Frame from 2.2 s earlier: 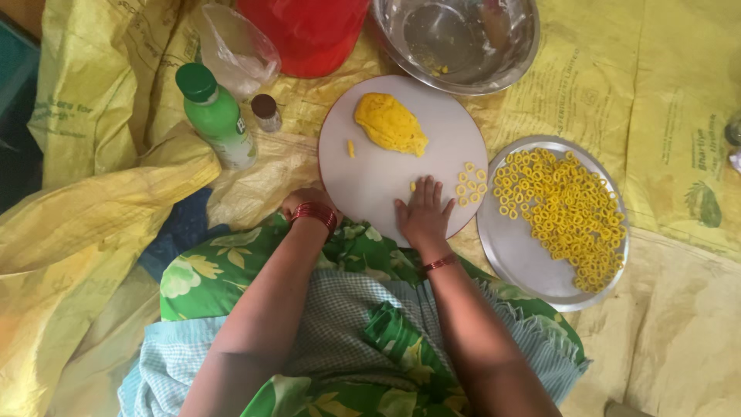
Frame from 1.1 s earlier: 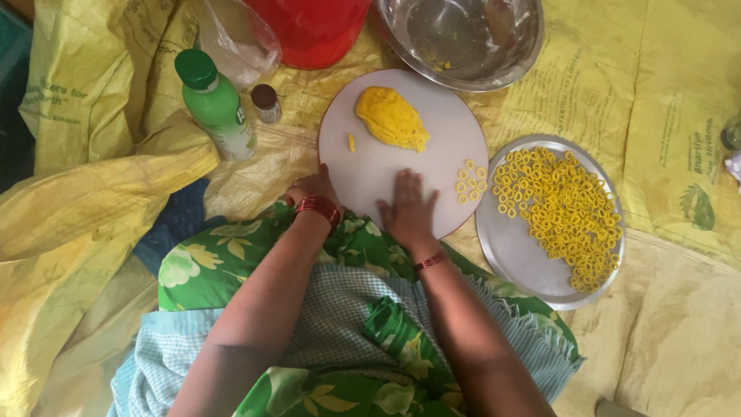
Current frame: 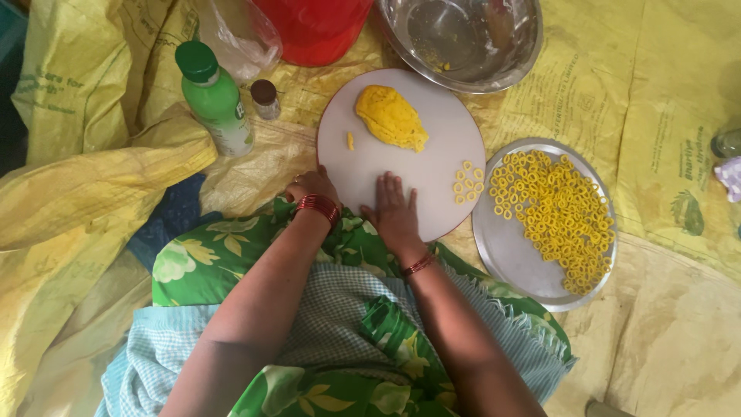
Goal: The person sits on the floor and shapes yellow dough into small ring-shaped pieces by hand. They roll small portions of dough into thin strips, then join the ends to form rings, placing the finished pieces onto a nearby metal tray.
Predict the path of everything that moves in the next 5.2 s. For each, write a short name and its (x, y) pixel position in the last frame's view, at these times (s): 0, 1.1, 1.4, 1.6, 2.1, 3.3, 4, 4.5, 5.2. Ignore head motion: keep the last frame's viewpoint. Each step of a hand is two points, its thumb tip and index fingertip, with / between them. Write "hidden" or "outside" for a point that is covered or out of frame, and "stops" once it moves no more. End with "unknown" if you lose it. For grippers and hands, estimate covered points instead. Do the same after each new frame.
left hand: (337, 206)/(318, 164) (330, 201)/(314, 172) (324, 197)/(315, 169) (322, 189)/(316, 167) (334, 196)/(318, 156) (338, 203)/(326, 159) stops
right hand: (363, 208)/(383, 177) (392, 191)/(421, 172) (370, 200)/(394, 172) (387, 196)/(414, 173) (380, 195)/(407, 171) (386, 190)/(410, 170) (376, 197)/(398, 171) (366, 199)/(387, 169) (379, 193)/(401, 171)

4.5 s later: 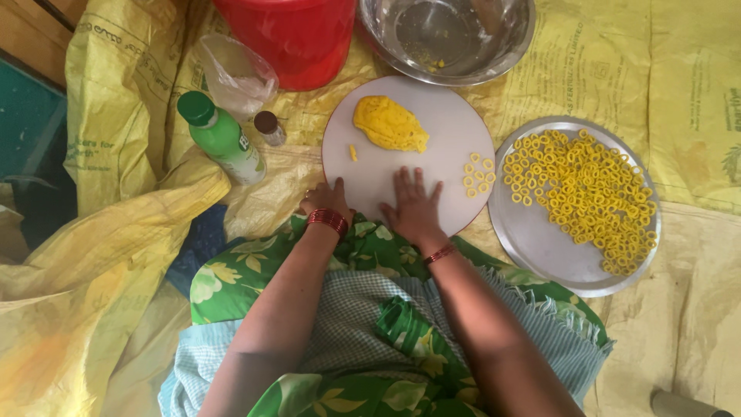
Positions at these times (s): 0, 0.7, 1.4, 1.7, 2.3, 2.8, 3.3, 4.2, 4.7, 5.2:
small yellow dough piece: hidden hidden (410, 174) (411, 178) (394, 179) (395, 175) (397, 175) (405, 185) hidden hidden
right hand: (382, 206)/(399, 172) (394, 197)/(414, 171) (391, 201)/(412, 174) (397, 202)/(425, 169) (377, 213)/(396, 181) (376, 211)/(395, 179) (380, 212)/(396, 182) (424, 202)/(426, 203) (372, 214)/(387, 181) (371, 212)/(384, 179)

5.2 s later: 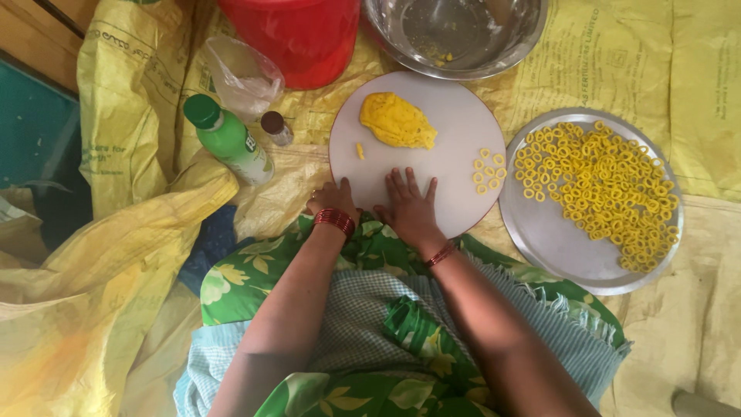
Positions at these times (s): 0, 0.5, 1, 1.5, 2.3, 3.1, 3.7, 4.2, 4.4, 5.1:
small yellow dough piece: hidden hidden (423, 174) (420, 167) (402, 170) (404, 171) (414, 172) (412, 171) (410, 173) (418, 170)
right hand: (377, 209)/(390, 175) (375, 212)/(388, 174) (405, 197)/(432, 162) (399, 199)/(423, 163) (387, 213)/(405, 174) (389, 213)/(404, 175) (395, 221)/(422, 181) (396, 217)/(421, 181) (393, 222)/(417, 184) (400, 211)/(423, 177)

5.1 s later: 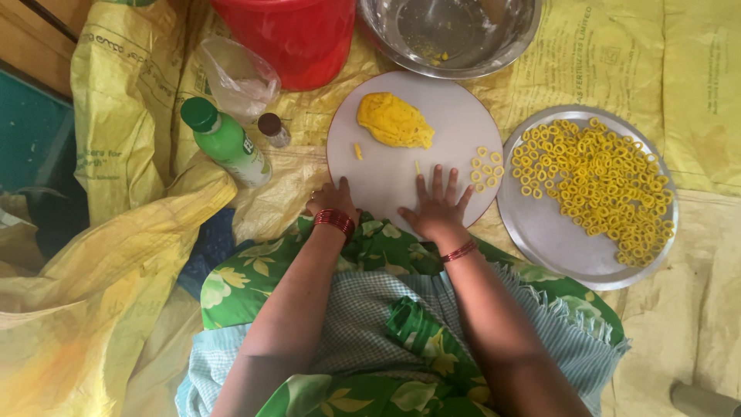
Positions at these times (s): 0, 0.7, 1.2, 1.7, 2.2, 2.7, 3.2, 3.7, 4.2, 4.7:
small yellow dough piece: (417, 168) (428, 170) (437, 172) (432, 183) (419, 175) (398, 173) (390, 179) stops
left hand: (361, 213)/(340, 177) (361, 214)/(339, 180) (361, 213)/(340, 179) (361, 212)/(340, 177) (386, 193)/(383, 181) (386, 183)/(393, 173) (377, 175)/(381, 178) (379, 177)/(383, 177) (384, 182)/(385, 181) (386, 185)/(386, 183)
right hand: (399, 210)/(422, 175) (409, 208)/(439, 172) (425, 196)/(458, 166) (452, 187)/(458, 179) (426, 180)/(425, 179) (412, 167)/(407, 166) (404, 175)/(403, 173) (402, 179)/(397, 176) stops

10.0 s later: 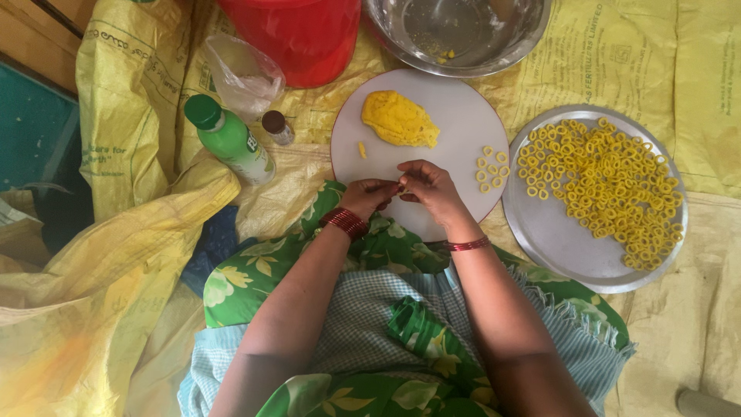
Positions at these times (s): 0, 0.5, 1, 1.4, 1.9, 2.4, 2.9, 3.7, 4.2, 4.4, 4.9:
left hand: (395, 187)/(398, 189) (393, 187)/(395, 187) (388, 180)/(389, 184) stops

